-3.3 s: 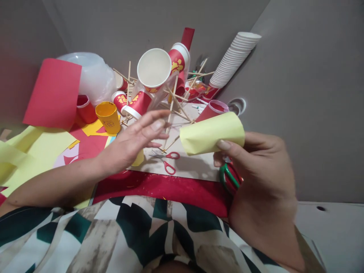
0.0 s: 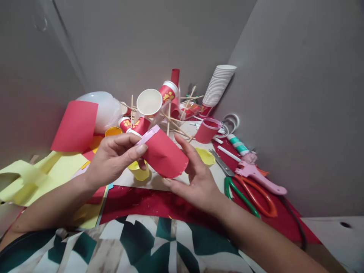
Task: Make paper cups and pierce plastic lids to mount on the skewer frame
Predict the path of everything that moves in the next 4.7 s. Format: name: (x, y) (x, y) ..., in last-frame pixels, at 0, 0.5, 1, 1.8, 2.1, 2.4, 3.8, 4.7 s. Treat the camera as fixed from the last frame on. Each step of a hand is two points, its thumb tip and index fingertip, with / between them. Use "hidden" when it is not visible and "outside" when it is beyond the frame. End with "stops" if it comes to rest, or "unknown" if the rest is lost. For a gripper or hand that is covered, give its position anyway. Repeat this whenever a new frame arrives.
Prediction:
red paper cup with pink rim: (163, 153) (167, 147) (160, 147) (181, 139) (181, 142) (173, 149) (149, 166) (147, 164)
yellow handmade paper cup: (140, 171) (140, 171) (140, 171) (140, 171) (140, 171) (136, 166) (126, 160) (126, 160)
left hand: (148, 148)/(148, 153) (153, 148)/(150, 148) (152, 140)/(153, 149) (142, 142)/(141, 122) (145, 183)/(146, 174) (134, 170)/(141, 171) (126, 169)/(129, 147) (134, 169)/(129, 135)
right hand: (162, 182)/(175, 135) (169, 167)/(178, 129) (168, 167)/(174, 131) (182, 158)/(172, 135) (174, 165)/(168, 139) (161, 170)/(165, 149) (149, 178)/(153, 150) (150, 178)/(154, 145)

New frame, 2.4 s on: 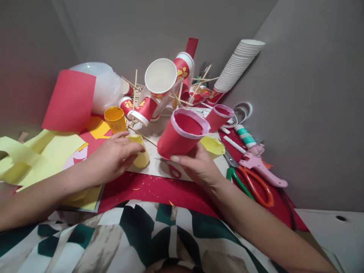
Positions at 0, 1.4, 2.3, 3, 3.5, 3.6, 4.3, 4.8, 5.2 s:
red paper cup with pink rim: (181, 134) (151, 151) stops
yellow handmade paper cup: (138, 151) (126, 143) stops
left hand: (136, 155)/(144, 156) (127, 153)/(132, 129) (135, 153)/(130, 116) (135, 153)/(132, 117) (136, 154)/(130, 116) (136, 154)/(130, 116) (136, 150)/(130, 116) (134, 150)/(130, 118) (135, 150)/(131, 119)
right hand: (168, 157)/(172, 134) (151, 164)/(156, 134) (152, 164)/(160, 129) (153, 166)/(159, 133) (154, 165)/(160, 133) (154, 166)/(160, 133) (154, 167)/(156, 134) (153, 166)/(154, 136) (155, 166)/(152, 140)

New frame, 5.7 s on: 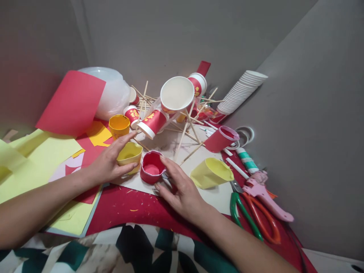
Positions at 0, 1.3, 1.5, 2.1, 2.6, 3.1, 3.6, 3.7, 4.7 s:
left hand: (136, 162)/(140, 133) (137, 164)/(138, 136) (135, 162)/(137, 134) (136, 165)/(138, 137) (138, 166)/(141, 142) (136, 166)/(140, 142) (136, 166)/(139, 142) (136, 167)/(139, 143) (102, 135)/(99, 137)
right hand: (159, 185)/(159, 158) (159, 181)/(164, 150) (161, 181)/(167, 149) (161, 181)/(161, 153) (158, 184)/(158, 156) (157, 187)/(160, 157) (157, 187)/(158, 157) (157, 187)/(159, 157) (158, 188)/(162, 157)

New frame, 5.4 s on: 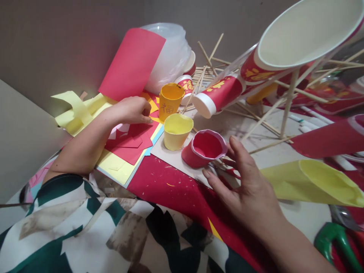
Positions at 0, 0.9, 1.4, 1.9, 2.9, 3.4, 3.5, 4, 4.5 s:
stack of red and yellow paper sheets: (131, 146) (131, 146) (131, 146) (133, 147) (132, 142) (124, 139) (124, 140) (125, 143) (126, 151)
left hand: (151, 123)/(143, 122) (133, 148)/(128, 145) (133, 160)/(131, 157) (141, 160)/(136, 158) (146, 149)/(141, 154) (137, 137)/(137, 141) (137, 136)/(136, 141) (139, 138)/(136, 142) (147, 124)/(148, 123)

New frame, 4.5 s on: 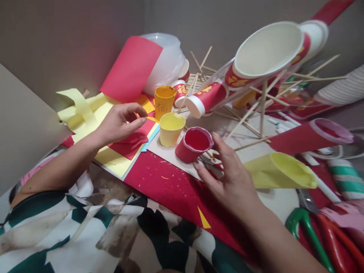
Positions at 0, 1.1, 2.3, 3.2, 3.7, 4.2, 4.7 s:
orange paper cup with drawn character: (164, 102) (150, 86) (142, 91) (138, 91) (137, 91) (138, 86) (138, 86)
left hand: (145, 120)/(145, 120) (147, 88)/(151, 87) (143, 93)/(147, 81) (137, 90)/(141, 89) (138, 93)/(142, 81) (159, 116)/(164, 110) (168, 134)/(169, 131)

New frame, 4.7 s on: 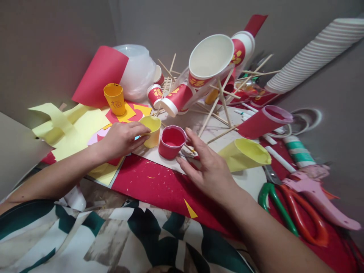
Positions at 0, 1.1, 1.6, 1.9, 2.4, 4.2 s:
yellow handmade paper cup: (151, 131) (198, 165) (207, 164) (220, 166) (217, 156) (196, 168)
left hand: (147, 137)/(148, 135) (196, 189)/(203, 188) (177, 116)/(193, 119) (169, 116)/(188, 114) (196, 109)/(214, 119) (190, 112)/(208, 142)
right hand: (180, 158)/(184, 127) (210, 156)/(202, 160) (235, 153)/(228, 158) (254, 157)/(248, 163) (264, 154)/(253, 163) (281, 158)/(276, 142)

